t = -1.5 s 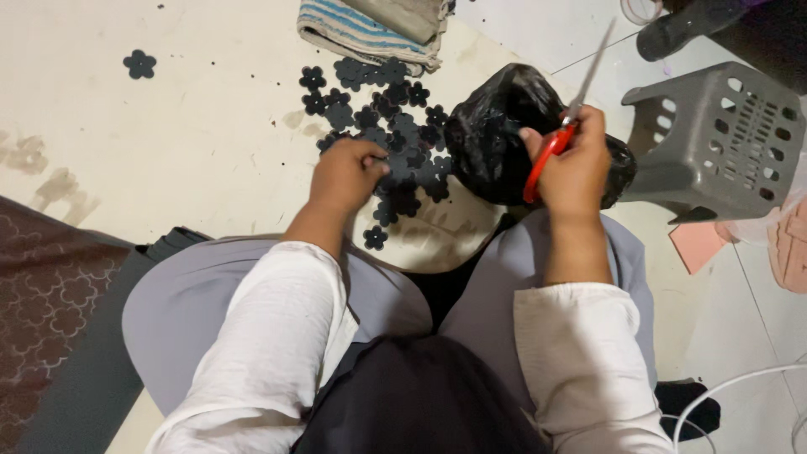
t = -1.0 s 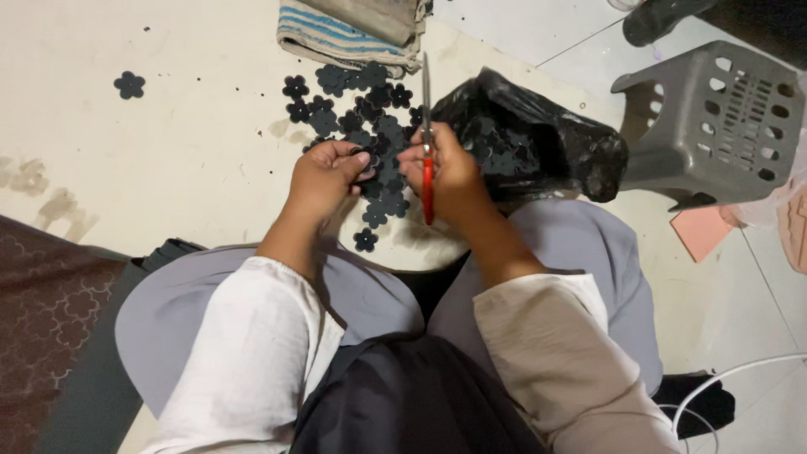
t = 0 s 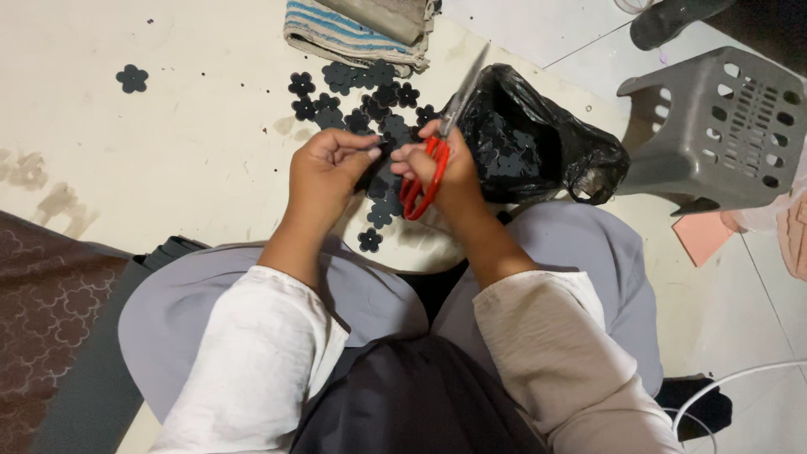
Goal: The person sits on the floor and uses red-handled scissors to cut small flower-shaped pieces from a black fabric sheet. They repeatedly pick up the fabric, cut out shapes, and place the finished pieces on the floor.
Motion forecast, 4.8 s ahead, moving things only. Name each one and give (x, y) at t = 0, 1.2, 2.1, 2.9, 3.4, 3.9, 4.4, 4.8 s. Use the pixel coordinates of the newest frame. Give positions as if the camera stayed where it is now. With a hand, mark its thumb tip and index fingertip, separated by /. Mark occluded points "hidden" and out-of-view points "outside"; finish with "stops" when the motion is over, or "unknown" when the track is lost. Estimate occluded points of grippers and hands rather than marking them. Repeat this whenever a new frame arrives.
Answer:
red-handled scissors: (441, 136) (419, 149) (451, 132) (457, 136) (440, 141) (438, 156) (553, 119) (446, 138)
black fabric flower: (383, 154) (373, 171) hidden hidden hidden hidden hidden hidden
left hand: (374, 151)/(371, 139) (369, 134)/(378, 160) (365, 140)/(374, 146) (388, 186)/(378, 171) (385, 159)/(384, 161) (378, 160)/(381, 171) (379, 199)/(369, 184) (385, 221)/(376, 194)
right hand: (408, 148)/(423, 132) (386, 177)/(401, 145) (415, 157)/(431, 127) (427, 154)/(448, 130) (399, 158)/(421, 134) (400, 183)/(419, 151) (504, 127)/(540, 113) (417, 161)/(440, 133)

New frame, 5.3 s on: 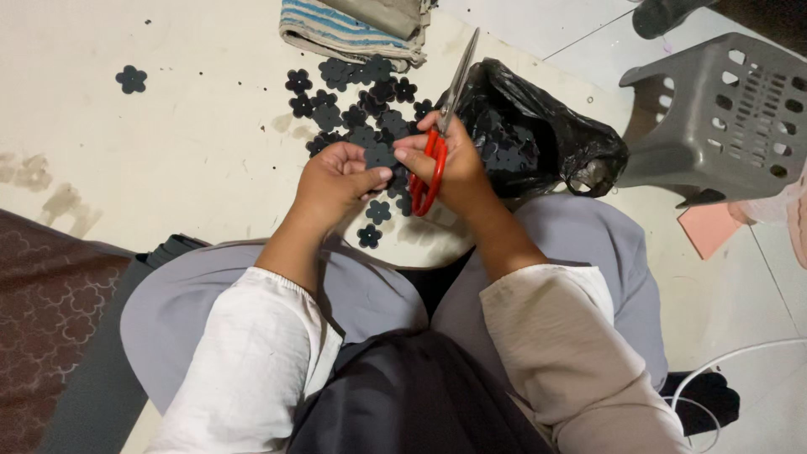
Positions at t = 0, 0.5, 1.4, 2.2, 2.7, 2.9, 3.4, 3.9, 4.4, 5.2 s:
red-handled scissors: (439, 129) (432, 134) (440, 132) (428, 140) (542, 116) (560, 108) (445, 134) stops
left hand: (386, 171)/(371, 161) (362, 137)/(375, 158) (376, 162)/(370, 129) (351, 133)/(365, 159) (362, 152)/(358, 163) (377, 171)/(375, 161) (379, 148)/(381, 143) (391, 159)/(394, 146) (382, 141)/(385, 146) (395, 154)/(388, 147)
right hand: (404, 154)/(421, 127) (397, 164)/(414, 138) (402, 155)/(420, 131) (395, 168)/(410, 141) (503, 123)/(529, 107) (514, 117)/(553, 104) (418, 149)/(432, 123) (403, 157)/(424, 132) (420, 147)/(433, 127) (415, 144)/(431, 125)

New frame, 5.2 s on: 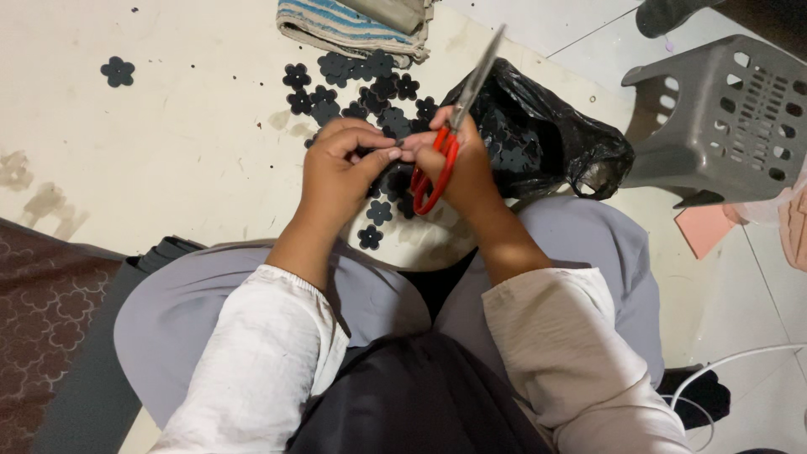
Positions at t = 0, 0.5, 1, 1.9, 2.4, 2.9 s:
red-handled scissors: (451, 127) (458, 124) (444, 133) (465, 130) (431, 140) (439, 131)
black fabric flower: hidden hidden hidden (397, 166) (385, 154) (384, 146)
left hand: (397, 153)/(390, 146) (410, 174)/(383, 132) (390, 141)/(392, 156) (396, 174)/(387, 162) (391, 157)/(388, 143) (379, 144)/(381, 148)
right hand: (417, 142)/(433, 123) (414, 147)/(435, 122) (405, 163)/(423, 134) (432, 155)/(448, 129) (398, 159)/(412, 133) (408, 147)/(419, 124)

